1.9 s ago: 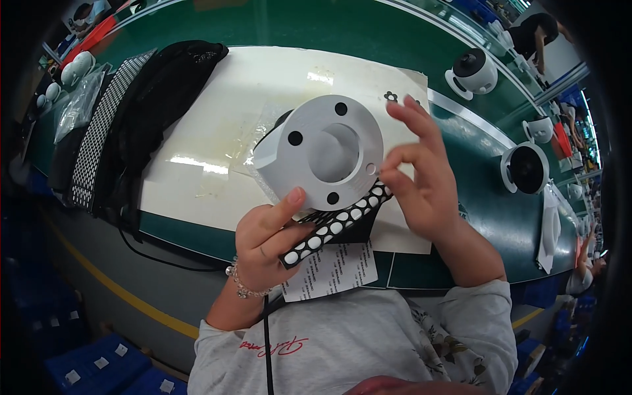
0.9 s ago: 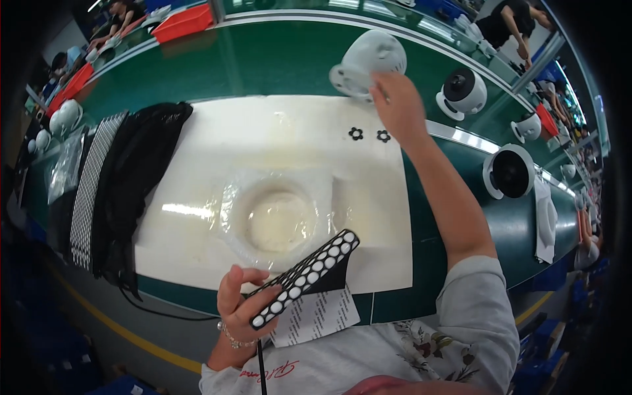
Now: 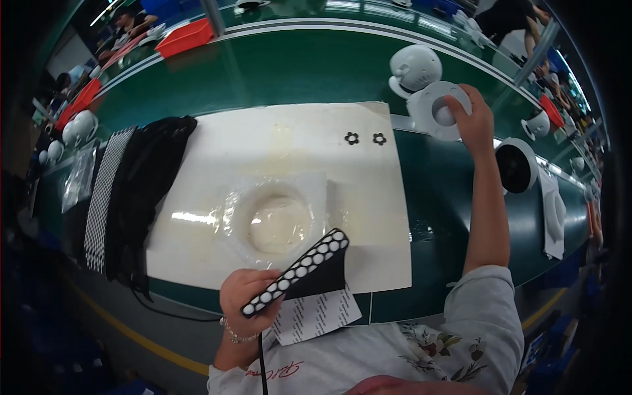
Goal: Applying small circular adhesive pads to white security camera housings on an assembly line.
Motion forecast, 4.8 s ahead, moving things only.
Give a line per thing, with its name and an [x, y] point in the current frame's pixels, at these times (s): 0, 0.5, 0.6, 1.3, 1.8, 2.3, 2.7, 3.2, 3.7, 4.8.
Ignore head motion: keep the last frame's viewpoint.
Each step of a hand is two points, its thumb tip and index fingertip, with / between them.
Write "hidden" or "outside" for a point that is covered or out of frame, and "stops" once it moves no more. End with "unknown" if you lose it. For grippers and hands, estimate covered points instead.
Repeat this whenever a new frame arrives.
black adhesive pad sheet: [301, 275] [311, 278] [310, 277] [293, 292] [290, 287] [308, 276] [305, 279] [305, 279] [304, 279] [287, 277]
white camera housing: [439, 110] [271, 221] [271, 220] [271, 220] [271, 220] [263, 224] [240, 237] [225, 251] [213, 255] [228, 242]
left hand: [282, 289]/[269, 280] [288, 290]/[282, 284] [286, 290]/[282, 283] [291, 294]/[278, 290] [290, 291]/[274, 296] [286, 288]/[273, 287] [288, 289]/[275, 289] [288, 290]/[277, 289] [289, 288]/[277, 286] [285, 288]/[273, 280]
right hand: [452, 95]/[460, 85] [293, 195]/[286, 166] [318, 222]/[313, 188] [316, 301]/[309, 304] [306, 320]/[296, 339] [285, 177]/[280, 96] [295, 204]/[249, 189] [259, 208]/[221, 176] [292, 258]/[288, 244] [299, 303]/[290, 307]

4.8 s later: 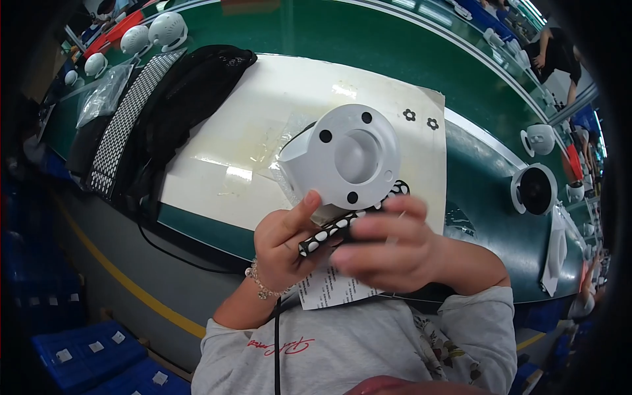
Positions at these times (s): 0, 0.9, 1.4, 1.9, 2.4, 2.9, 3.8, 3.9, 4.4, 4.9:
black adhesive pad sheet: [342, 227] [353, 232] [348, 232] [346, 225] [362, 227] [361, 243] [350, 229] [351, 228] [350, 233] [359, 215]
white camera housing: [342, 160] [433, 123] [496, 83] [522, 111] stops
white camera housing: [533, 190] [533, 190] [533, 190] [538, 193] [511, 175] [343, 161] [347, 153] stops
left hand: [326, 242]/[318, 230] [325, 243]/[313, 234] [320, 244]/[312, 232] [323, 235]/[305, 231] [334, 240]/[326, 227] [333, 256]/[324, 248] [322, 236]/[310, 233] [323, 237]/[312, 233] [332, 237]/[320, 232] [334, 228]/[321, 218]
right hand: [358, 254]/[352, 256] [409, 153]/[391, 138] [465, 106]/[465, 99] [506, 198]/[519, 191] [521, 190]/[521, 170] [357, 125]/[337, 93] [401, 218]/[405, 198] [403, 214]/[412, 201] [383, 228]/[407, 226] [394, 113]/[413, 55]

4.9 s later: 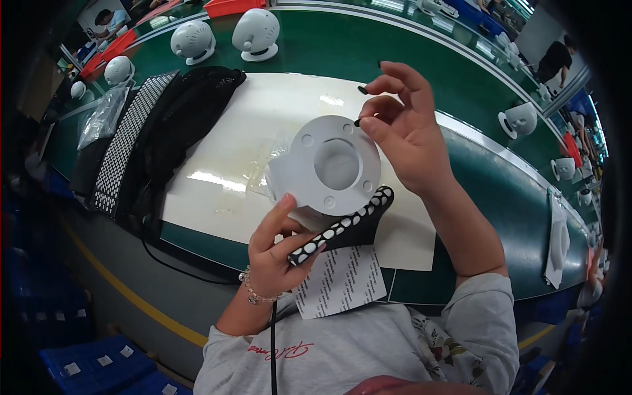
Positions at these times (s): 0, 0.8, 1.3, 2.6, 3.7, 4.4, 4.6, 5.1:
white camera housing: [326, 170] [313, 171] [315, 173] [328, 167] [469, 84] [498, 110] stops
white camera housing: [257, 34] [257, 34] [257, 34] [257, 34] [257, 34] [393, 45] [401, 50] [324, 157]
left hand: [319, 244]/[306, 236] [316, 243]/[308, 232] [314, 242]/[310, 231] [316, 242]/[302, 237] [315, 248]/[308, 237] [321, 248]/[312, 228] [326, 245]/[319, 222] [314, 250]/[319, 231]
right hand: [368, 127]/[382, 65] [328, 142]/[322, 93] [347, 179]/[336, 149] [374, 202]/[376, 198] [459, 103]/[461, 93] [362, 79]/[372, 64] [385, 70]/[388, 61] [335, 130]/[327, 120]

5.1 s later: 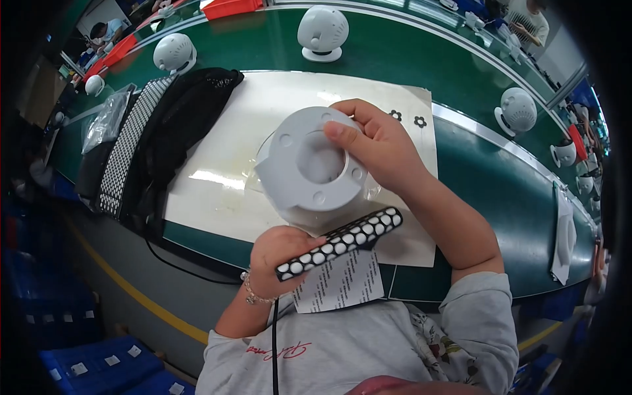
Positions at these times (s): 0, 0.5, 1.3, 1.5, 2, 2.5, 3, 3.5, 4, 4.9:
black adhesive pad sheet: [340, 249] [323, 240] [329, 232] [332, 230] [333, 227] [346, 228] [351, 229] [345, 220] [344, 221] [340, 211]
white camera housing: [314, 166] [324, 164] [324, 164] [324, 164] [324, 164] [324, 164] [324, 155] [320, 152] [317, 155] [316, 146]
left hand: [314, 262]/[318, 243] [309, 249]/[292, 244] [321, 247]/[298, 247] [320, 247]/[301, 246] [326, 244]/[302, 244] [332, 241]/[314, 239] [328, 240]/[323, 229] [329, 228]/[321, 220] [325, 228]/[324, 218] [326, 221]/[322, 207]
right hand: [333, 133]/[325, 122] [370, 234]/[370, 209] [376, 229]/[381, 227] [368, 244]/[371, 244] [380, 214]/[384, 192] [373, 139]/[397, 62] [357, 122]/[361, 58] [336, 142]/[335, 90] [328, 136]/[324, 101] [324, 129]/[318, 97]

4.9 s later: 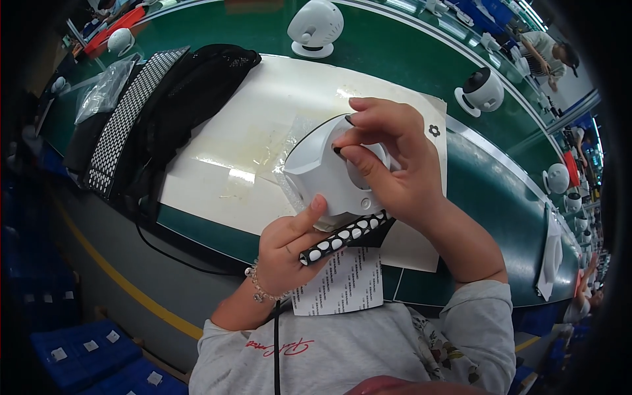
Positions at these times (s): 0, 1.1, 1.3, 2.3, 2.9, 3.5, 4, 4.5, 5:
black adhesive pad sheet: [348, 240] [351, 239] [351, 238] [342, 243] [354, 238] [347, 241] [355, 235] [356, 247] [336, 248]
white camera housing: [338, 170] [335, 170] [334, 169] [327, 168] [344, 174] [358, 170] [373, 167] [417, 140] [441, 42]
left hand: [330, 247]/[329, 234] [336, 244]/[331, 234] [335, 244]/[330, 234] [334, 247]/[326, 234] [339, 247]/[331, 235] [338, 250]/[328, 237] [335, 251]/[325, 237] [324, 256]/[322, 246] [318, 261]/[302, 247]
right hand: [353, 154]/[356, 116] [355, 155]/[360, 99] [354, 151]/[360, 103] [358, 193]/[349, 144] [380, 207]/[379, 205] [374, 254]/[371, 249] [408, 191]/[406, 182] [421, 145]/[404, 135] [418, 71]/[419, 71]

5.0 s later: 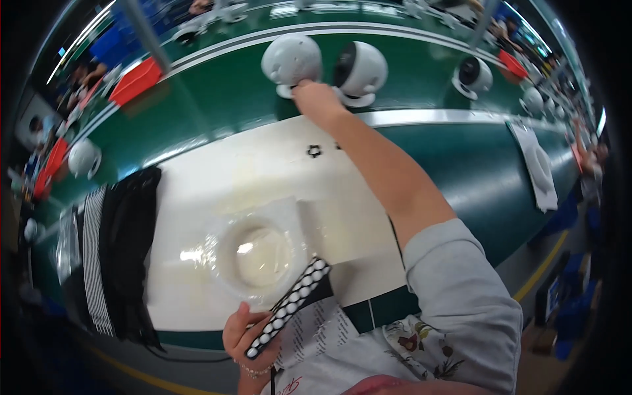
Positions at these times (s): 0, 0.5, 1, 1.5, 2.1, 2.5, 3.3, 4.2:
black adhesive pad sheet: [291, 308] [235, 301] [231, 307] [253, 283] [265, 286] [281, 295] [282, 307] [280, 308]
white camera housing: [291, 63] [392, 70] stops
white camera housing: [360, 72] [360, 72] [360, 72] [385, 67] [432, 164] [421, 160] [229, 260] [229, 260]
white camera housing: [473, 76] [473, 76] [471, 77] [427, 65] [462, 124] stops
left hand: [283, 324]/[264, 321] [198, 308]/[189, 293] [193, 310]/[188, 299] [221, 296]/[216, 281] [236, 297]/[228, 282] [272, 312]/[254, 305] [268, 316]/[252, 305] [275, 312]/[263, 316]
right hand: [296, 96]/[298, 94] [447, 100]/[448, 95] [441, 91]/[454, 84] [396, 88]/[411, 76] [439, 193]/[439, 171] [426, 204]/[433, 188] [319, 290]/[302, 272] [311, 285]/[302, 299]

